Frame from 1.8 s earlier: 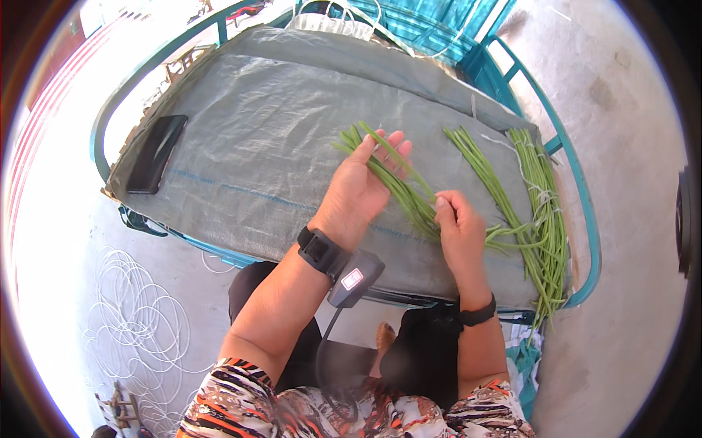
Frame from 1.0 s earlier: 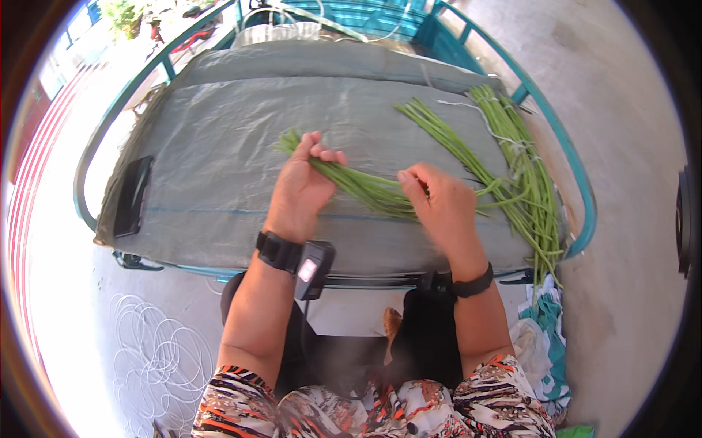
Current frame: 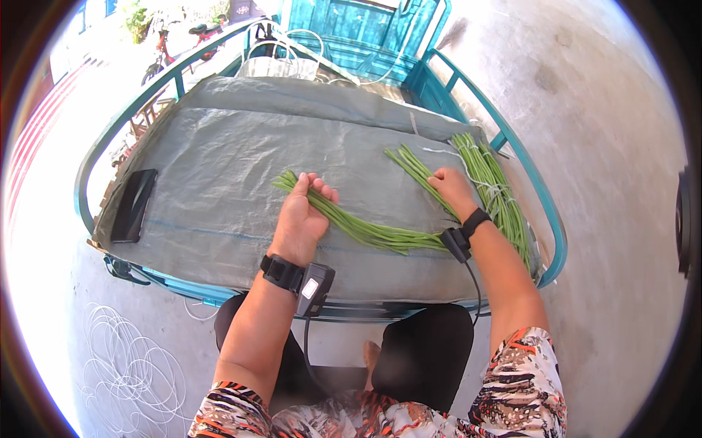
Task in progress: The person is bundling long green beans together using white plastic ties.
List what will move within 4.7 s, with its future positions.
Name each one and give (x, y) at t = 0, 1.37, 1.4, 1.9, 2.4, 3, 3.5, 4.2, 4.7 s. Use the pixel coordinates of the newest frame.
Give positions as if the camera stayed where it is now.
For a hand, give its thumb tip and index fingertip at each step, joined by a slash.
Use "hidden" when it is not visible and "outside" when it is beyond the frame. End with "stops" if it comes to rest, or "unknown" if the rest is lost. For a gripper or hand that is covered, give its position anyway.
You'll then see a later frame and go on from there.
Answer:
bunch of long green beans: (375, 234) (377, 237) (377, 237) (373, 234) (371, 231) (387, 230) (395, 236) (384, 235) (375, 239)
few long green beans: (439, 194) (373, 199) (373, 197) (367, 201) (367, 206) hidden hidden hidden hidden
left hand: (302, 174)/(311, 177) (319, 170)/(333, 167) (319, 170)/(333, 166) (318, 164)/(332, 157) (316, 165)/(328, 159) (306, 166)/(314, 174) (300, 169)/(309, 177) (314, 159)/(318, 170) (308, 151)/(324, 163)
right hand: (432, 179)/(437, 178) (370, 189)/(365, 188) (368, 190)/(364, 189) (361, 201)/(362, 197) (368, 207)/(369, 202) (396, 237)/(403, 227) (470, 208)/(474, 211) (439, 170)/(441, 164) (331, 180)/(332, 170)

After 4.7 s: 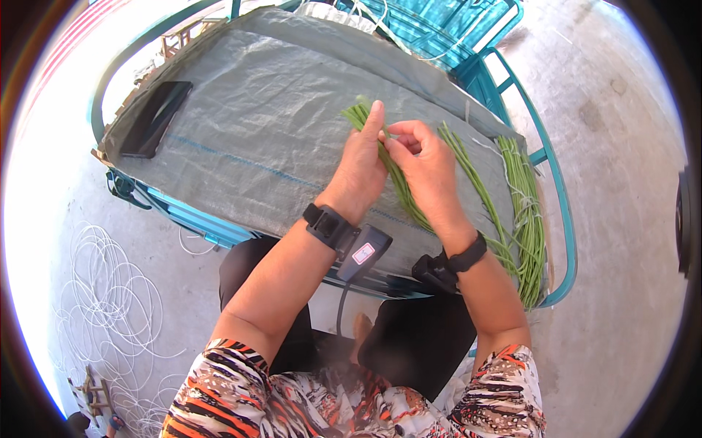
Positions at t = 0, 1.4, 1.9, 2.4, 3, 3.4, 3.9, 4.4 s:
long green bean: hidden (487, 206) (491, 186) (451, 157) (427, 176) (425, 180) (423, 186) hidden
left hand: (375, 106)/(386, 122) (351, 118)/(360, 128) (361, 119)/(369, 125) (368, 115)/(377, 123) (367, 114)/(380, 122) (366, 114)/(381, 121) (368, 113)/(383, 120) (368, 118)/(376, 126)
right hand: (393, 142)/(395, 132) (505, 213)/(505, 201) (485, 171)/(485, 173) (450, 150)/(438, 148) (423, 176)/(422, 164) (423, 181)/(422, 170) (423, 188)/(421, 176) (417, 195)/(415, 182)

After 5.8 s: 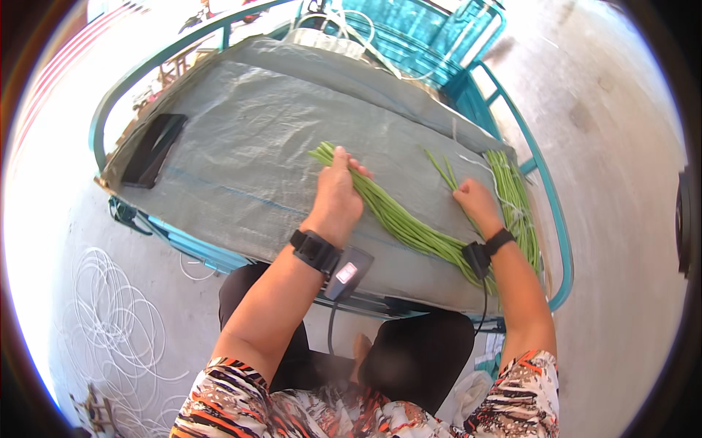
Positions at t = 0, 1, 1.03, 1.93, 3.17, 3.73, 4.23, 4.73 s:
bunch of long green beans: (408, 229) (406, 226) (406, 226) (402, 222) (406, 227) (407, 232) (411, 237) (435, 227)
pair of long green beans: (465, 208) (411, 201) (410, 202) hidden hidden hidden hidden hidden
left hand: (341, 147)/(351, 155) (328, 137)/(361, 145) (328, 137)/(362, 144) (354, 139)/(363, 149) (353, 133)/(364, 145) (378, 140)/(375, 144) (371, 136)/(372, 157) (347, 136)/(350, 154)
right hand: (459, 194)/(465, 189) (406, 179)/(401, 179) (403, 180)/(397, 181) (393, 198)/(394, 191) (374, 184)/(372, 170) (373, 201)/(375, 204) (371, 207)/(371, 205) (453, 249)/(456, 236)

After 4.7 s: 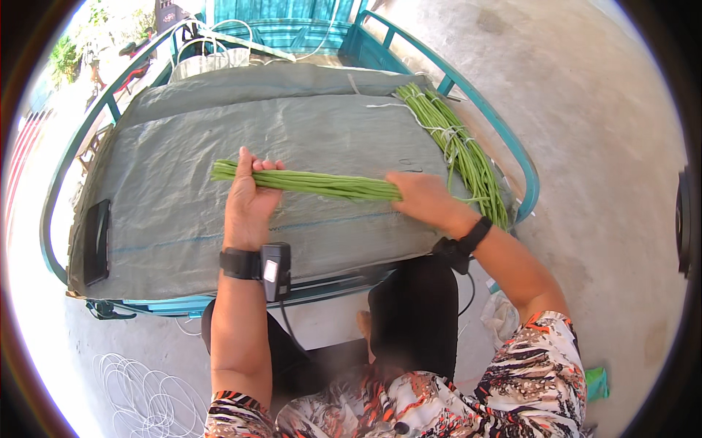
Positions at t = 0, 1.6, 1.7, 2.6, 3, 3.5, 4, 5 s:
bunch of long green beans: (362, 188) (338, 197) (336, 198) (338, 197) (335, 199) (336, 200) (340, 197) (344, 199)
white plastic tie: (386, 105) (345, 132) (331, 138) (307, 141) (298, 152) (281, 166) (282, 173) (279, 163)
left hand: (242, 147)/(251, 162) (276, 136)/(287, 145) (277, 135)/(287, 144) (272, 138)/(281, 153) (275, 143)/(273, 172) (271, 177)/(266, 181) (272, 175)/(263, 180) (260, 149)/(258, 147)
right hand: (393, 200)/(391, 186) (349, 133)/(347, 131) (337, 137)/(334, 136) (298, 134)/(290, 134) (287, 142)/(279, 141) (280, 152)/(274, 150) (282, 156)/(276, 154) (281, 159)/(275, 168)

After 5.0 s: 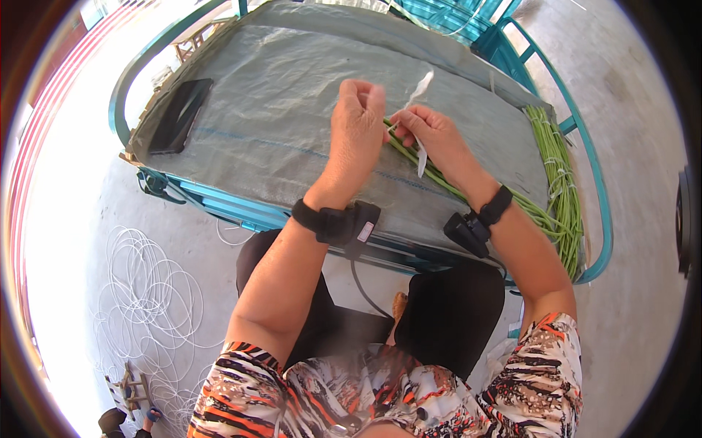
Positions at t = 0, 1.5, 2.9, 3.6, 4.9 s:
bunch of long green beans: (448, 185) (454, 186) (454, 174) (448, 170) (446, 172)
white plastic tie: (399, 120) (410, 135) (403, 146) (394, 150) (394, 140)
left hand: (389, 99)/(386, 96) (399, 124)/(399, 126) (393, 127)/(403, 122) (386, 125)/(394, 116) (382, 134)/(384, 128)
right hand: (403, 118)/(392, 123) (425, 141)/(430, 145) (403, 118)/(394, 115) (396, 123)/(389, 120) (401, 112)/(400, 106)

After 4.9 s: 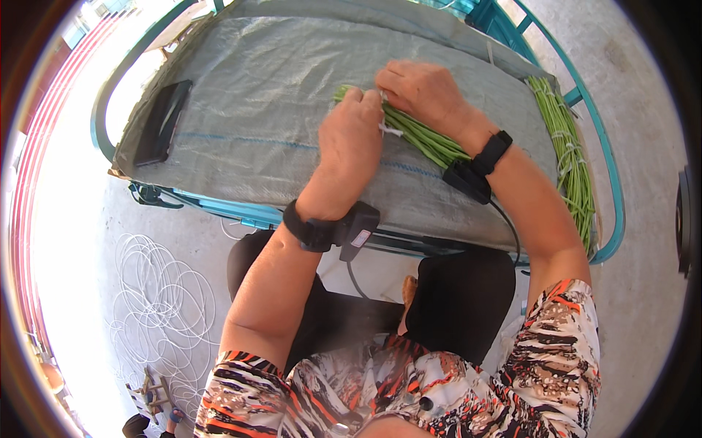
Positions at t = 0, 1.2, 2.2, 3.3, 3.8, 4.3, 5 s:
bunch of long green beans: (444, 152) (479, 155) (481, 165) (482, 159) (478, 156) (474, 150) (475, 150)
white plastic tie: (385, 123) (376, 90) (386, 104) (395, 120) (392, 82) (392, 79) (388, 76)
left hand: (372, 117)/(373, 111) (366, 79)/(372, 72) (371, 80)/(366, 76) (377, 110)/(399, 101) (384, 72)/(399, 72) (433, 143)/(432, 140) (450, 141)/(455, 138)
right hand: (389, 92)/(388, 85) (384, 106)/(389, 100) (410, 135)/(417, 139) (447, 154)/(452, 126) (461, 159)/(470, 141) (456, 151)/(465, 140) (462, 149)/(461, 135)

